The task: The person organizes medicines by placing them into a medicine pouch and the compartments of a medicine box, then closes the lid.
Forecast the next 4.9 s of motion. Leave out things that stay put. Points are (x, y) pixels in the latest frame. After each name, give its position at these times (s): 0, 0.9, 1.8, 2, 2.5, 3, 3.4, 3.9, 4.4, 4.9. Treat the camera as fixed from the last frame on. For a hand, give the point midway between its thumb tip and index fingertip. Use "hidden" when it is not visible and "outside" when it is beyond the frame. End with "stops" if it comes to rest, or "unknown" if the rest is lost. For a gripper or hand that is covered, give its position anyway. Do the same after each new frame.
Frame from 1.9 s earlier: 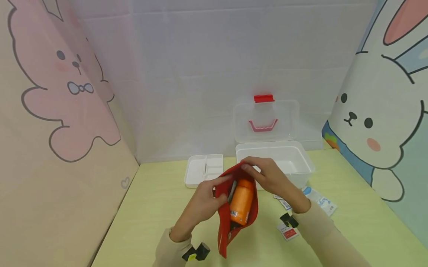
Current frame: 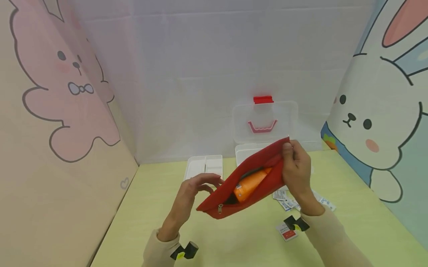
red zippered pouch: (247, 182) (249, 172) (246, 165) (247, 163) (248, 160) (249, 160) (250, 161) (250, 162) (244, 164) (243, 167)
left hand: (209, 178) (215, 177) (213, 168) (215, 168) (221, 170) (223, 170) (222, 169) (222, 170) (215, 170) (214, 171)
right hand: (281, 146) (290, 148) (235, 174) (225, 181) (223, 179) (227, 177) (226, 176) (229, 177) (239, 173) (243, 172)

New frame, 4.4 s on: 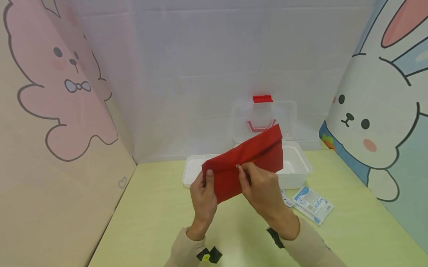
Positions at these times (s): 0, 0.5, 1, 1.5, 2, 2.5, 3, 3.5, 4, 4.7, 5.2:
red zippered pouch: (244, 163) (243, 166) (236, 171) (233, 173) (233, 176) (233, 177) (234, 176) (246, 172) (267, 158) (277, 148) (274, 150)
left hand: (215, 169) (214, 170) (205, 172) (201, 173) (199, 174) (197, 175) (198, 171) (208, 165) (230, 149) (244, 139) (243, 142)
right hand: (240, 172) (243, 172) (252, 170) (266, 163) (279, 162) (281, 163) (275, 155) (284, 152) (306, 139) (313, 131) (306, 135)

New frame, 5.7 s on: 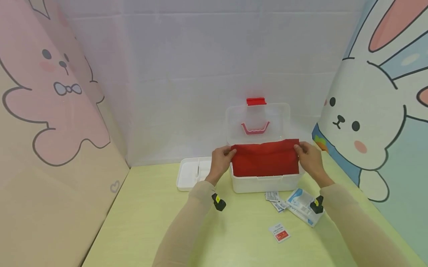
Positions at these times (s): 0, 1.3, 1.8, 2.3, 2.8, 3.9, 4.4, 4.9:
red zippered pouch: (265, 159) (265, 165) (264, 166) (262, 168) stops
left hand: (235, 150) (237, 157) (237, 157) (234, 159) (233, 153) (193, 151) (179, 159) (172, 173)
right hand: (295, 145) (294, 153) (291, 155) (291, 154) (288, 150) (236, 146) (210, 164) (209, 178)

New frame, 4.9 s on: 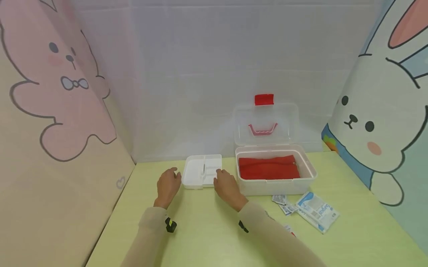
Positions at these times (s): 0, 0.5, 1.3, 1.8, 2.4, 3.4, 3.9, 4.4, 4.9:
white compartment tray: (203, 171) (203, 171) (203, 172) (200, 169) (197, 158) (216, 162) (227, 177) (235, 196) (237, 212)
left hand: (178, 171) (180, 177) (181, 178) (178, 176) (174, 169) (188, 175) (196, 190) (204, 209) (207, 224)
right hand: (216, 176) (219, 179) (220, 181) (219, 179) (220, 169) (247, 177) (256, 189) (265, 209) (267, 225)

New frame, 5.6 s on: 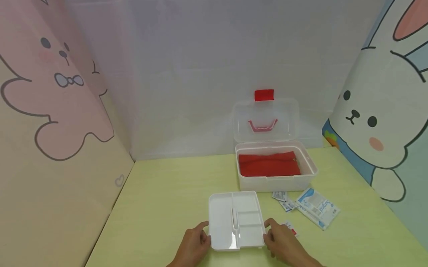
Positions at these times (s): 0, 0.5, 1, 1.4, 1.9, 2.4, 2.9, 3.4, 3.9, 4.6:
white compartment tray: (236, 220) (237, 223) (237, 223) (237, 223) (237, 223) (236, 224) (230, 224) (228, 219) stops
left hand: (208, 231) (209, 234) (215, 236) (235, 250) (240, 255) (233, 257) (223, 250) (211, 234) (205, 223) (204, 216)
right hand: (262, 233) (262, 237) (263, 217) (247, 204) (241, 198) (245, 199) (249, 202) (254, 211) (255, 221) (255, 225)

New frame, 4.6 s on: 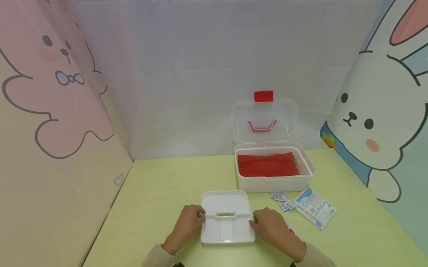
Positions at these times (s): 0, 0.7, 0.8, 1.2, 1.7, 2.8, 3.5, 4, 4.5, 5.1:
small red and white packet: (290, 228) (290, 228) (290, 228) (284, 230) (285, 228) (257, 203) (225, 210) (214, 225) (211, 235) (212, 237)
right hand: (253, 224) (279, 222) (281, 225) (283, 231) (284, 226) (260, 198) (228, 204) (217, 219) (214, 226) (215, 228)

